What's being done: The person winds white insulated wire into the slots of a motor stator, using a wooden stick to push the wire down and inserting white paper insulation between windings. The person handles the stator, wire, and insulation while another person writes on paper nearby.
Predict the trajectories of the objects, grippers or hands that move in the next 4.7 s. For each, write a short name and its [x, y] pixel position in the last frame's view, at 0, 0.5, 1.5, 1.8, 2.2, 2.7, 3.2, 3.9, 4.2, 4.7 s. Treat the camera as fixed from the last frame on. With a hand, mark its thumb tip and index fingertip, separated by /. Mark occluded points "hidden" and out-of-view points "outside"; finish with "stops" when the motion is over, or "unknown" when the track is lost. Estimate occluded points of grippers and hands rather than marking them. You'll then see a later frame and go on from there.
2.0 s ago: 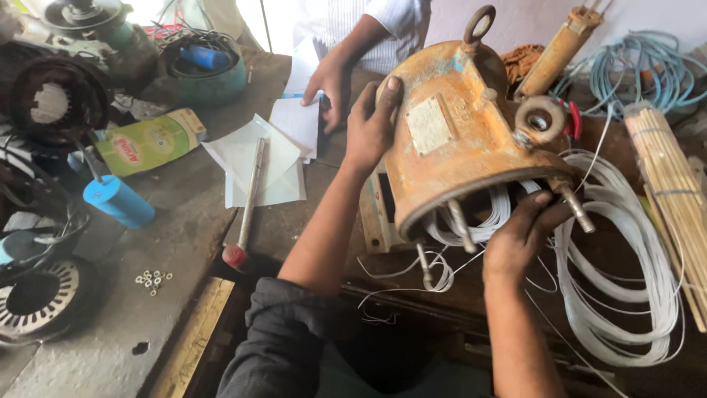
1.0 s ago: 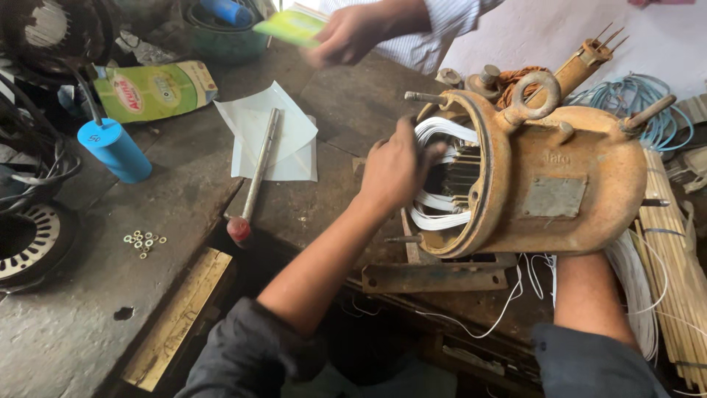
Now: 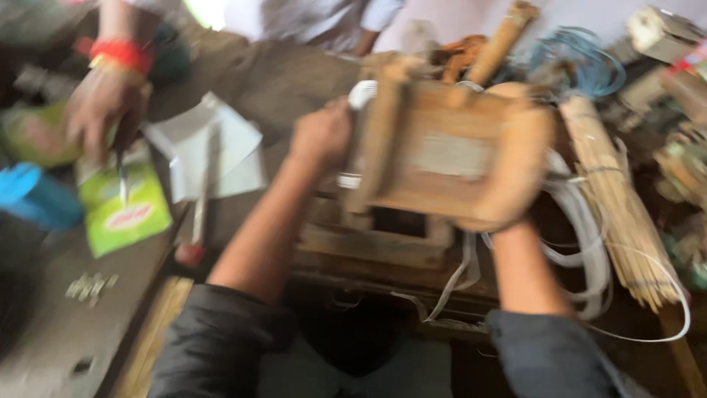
rusty orange motor stator housing: [447, 155] [378, 154] [407, 157] [414, 150] [382, 146] [386, 137] [370, 134] [370, 139] [376, 137] [388, 150]
coil of white insulated wire: [574, 238] [574, 238] [574, 238] [574, 238] [574, 238] [574, 238] [571, 228] [576, 203] [585, 222] [596, 230]
left hand: [353, 121]/[349, 112] [341, 41]/[350, 40] [326, 43]/[325, 46] [333, 121]/[326, 123] [317, 57]/[316, 87] [296, 203]/[289, 191] [303, 70]/[322, 83] [296, 78]/[310, 103] [303, 73]/[306, 105] [307, 85]/[313, 108]
right hand: [522, 121]/[515, 114] [511, 101]/[490, 97] [485, 107]/[468, 100] [479, 105]/[461, 98] [486, 192]/[475, 175] [525, 276]/[517, 284] [492, 258]/[518, 228] [528, 213]/[547, 197] [531, 236]/[562, 214] [346, 275]/[408, 232]

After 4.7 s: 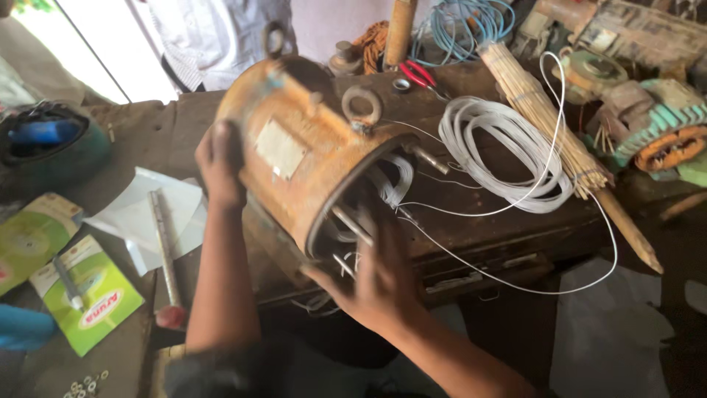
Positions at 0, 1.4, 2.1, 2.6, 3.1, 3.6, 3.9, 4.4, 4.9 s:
rusty orange motor stator housing: [309, 155] [353, 99] [325, 148] [310, 153] [300, 157] [323, 169] stops
left hand: [220, 126]/[235, 143] [310, 100]/[256, 62] [315, 93]/[268, 88] [207, 78]/[202, 97] [152, 103]/[145, 105] [130, 139]/[111, 124] [301, 273]/[231, 249] [316, 224]/[224, 239] [322, 253]/[237, 244]
right hand: [311, 276]/[351, 218] [389, 99]/[389, 97] [366, 92]/[370, 93] [350, 136]/[342, 155] [345, 271]/[341, 233] [352, 281]/[349, 261] [371, 251]/[367, 232] [344, 252]/[342, 233] [357, 253]/[357, 228]

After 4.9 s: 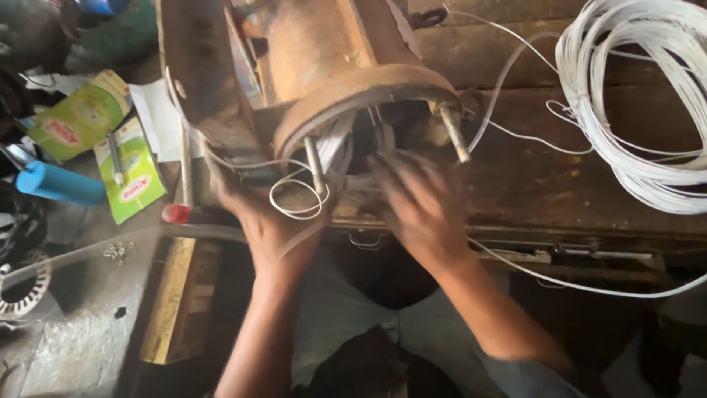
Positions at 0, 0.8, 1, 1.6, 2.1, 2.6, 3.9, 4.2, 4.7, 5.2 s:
left hand: [330, 186]/[212, 158] [283, 296]/[290, 294] [327, 295]/[345, 300] [342, 263]/[311, 249] [328, 148]/[192, 138] [273, 144]/[195, 132] [331, 164]/[220, 149] [318, 158]/[219, 159] [314, 161]/[222, 159] [219, 72]/[215, 60]
right hand: [377, 194]/[379, 165] [404, 262]/[401, 246] [392, 271]/[391, 244] [359, 205]/[360, 177] [382, 196]/[370, 171] [346, 185]/[351, 154] [356, 201]/[363, 174] [354, 193]/[349, 176] [354, 198]/[347, 172] [350, 193]/[356, 175]

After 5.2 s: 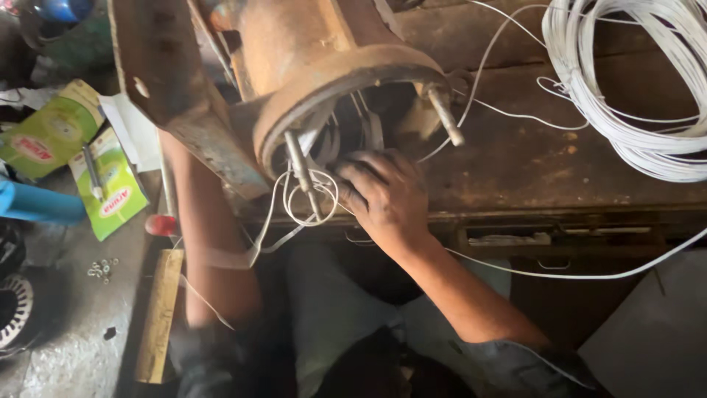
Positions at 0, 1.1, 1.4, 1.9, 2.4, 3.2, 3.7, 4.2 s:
rusty orange motor stator housing: [320, 61] [321, 81] [324, 66] [324, 80] stops
left hand: [193, 72]/[188, 60] [218, 6]/outside [209, 11]/outside [251, 216]/[208, 187] [317, 171]/[213, 160] [311, 157]/[187, 159] [298, 167]/[181, 163] [301, 152]/[187, 164]
right hand: [341, 188]/[345, 169] [312, 183]/[325, 178] [322, 196]/[332, 174] [442, 212]/[447, 201] [444, 163]/[458, 164] [444, 165]/[456, 162] [441, 167]/[463, 169] [441, 171]/[467, 176]

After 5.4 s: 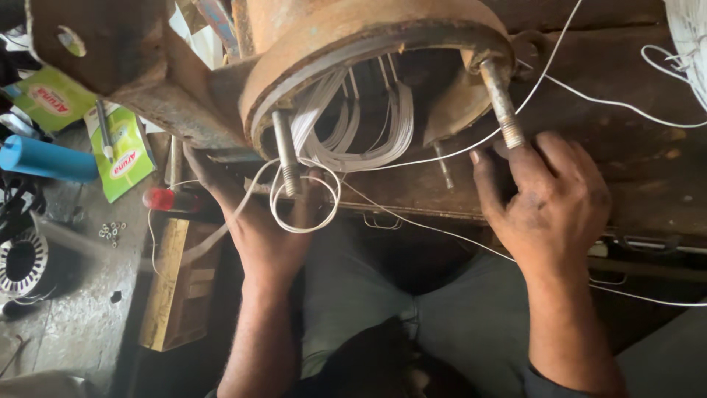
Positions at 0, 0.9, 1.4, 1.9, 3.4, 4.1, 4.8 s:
white insulation paper sheet: [124, 96] [124, 96] [124, 96] [124, 96] outside [400, 264] [365, 208]
left hand: [319, 182]/[192, 155] [311, 206]/[216, 167] [232, 254]/[211, 249] [148, 96]/[129, 87] [331, 323]/[332, 320] [383, 261]/[398, 238] [371, 238]/[384, 206]
right hand: [479, 152]/[507, 154] [484, 150]/[506, 139] [546, 241]/[547, 233] [472, 264]/[476, 255] [485, 312]/[512, 277] [505, 234]/[519, 218] [427, 186]/[434, 166]

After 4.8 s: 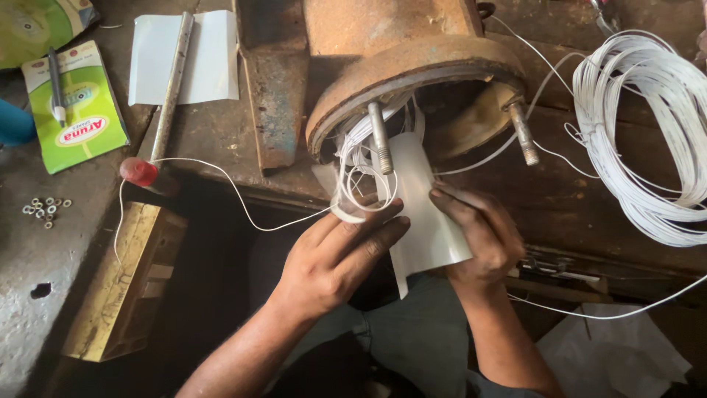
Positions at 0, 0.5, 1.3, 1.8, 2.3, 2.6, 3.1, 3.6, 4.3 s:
white insulation paper sheet: [420, 210] [414, 179] [430, 156] [439, 155] [433, 152] [435, 150] [422, 124] [419, 104] [419, 115]
left hand: [377, 247]/[401, 217] [372, 213]/[382, 192] [375, 189]/[404, 147] [379, 190]/[410, 147] [377, 196]/[394, 146] [382, 215]/[390, 167] [386, 186]/[386, 169] [382, 172]/[385, 171] [197, 97]/[176, 77]
right hand: [427, 206]/[437, 189] [440, 179]/[443, 166] [457, 148]/[460, 138] [456, 150]/[460, 141] [458, 146]/[456, 132] [468, 161]/[464, 152] [467, 148]/[446, 131] [441, 149]/[419, 122] [470, 264]/[468, 248]

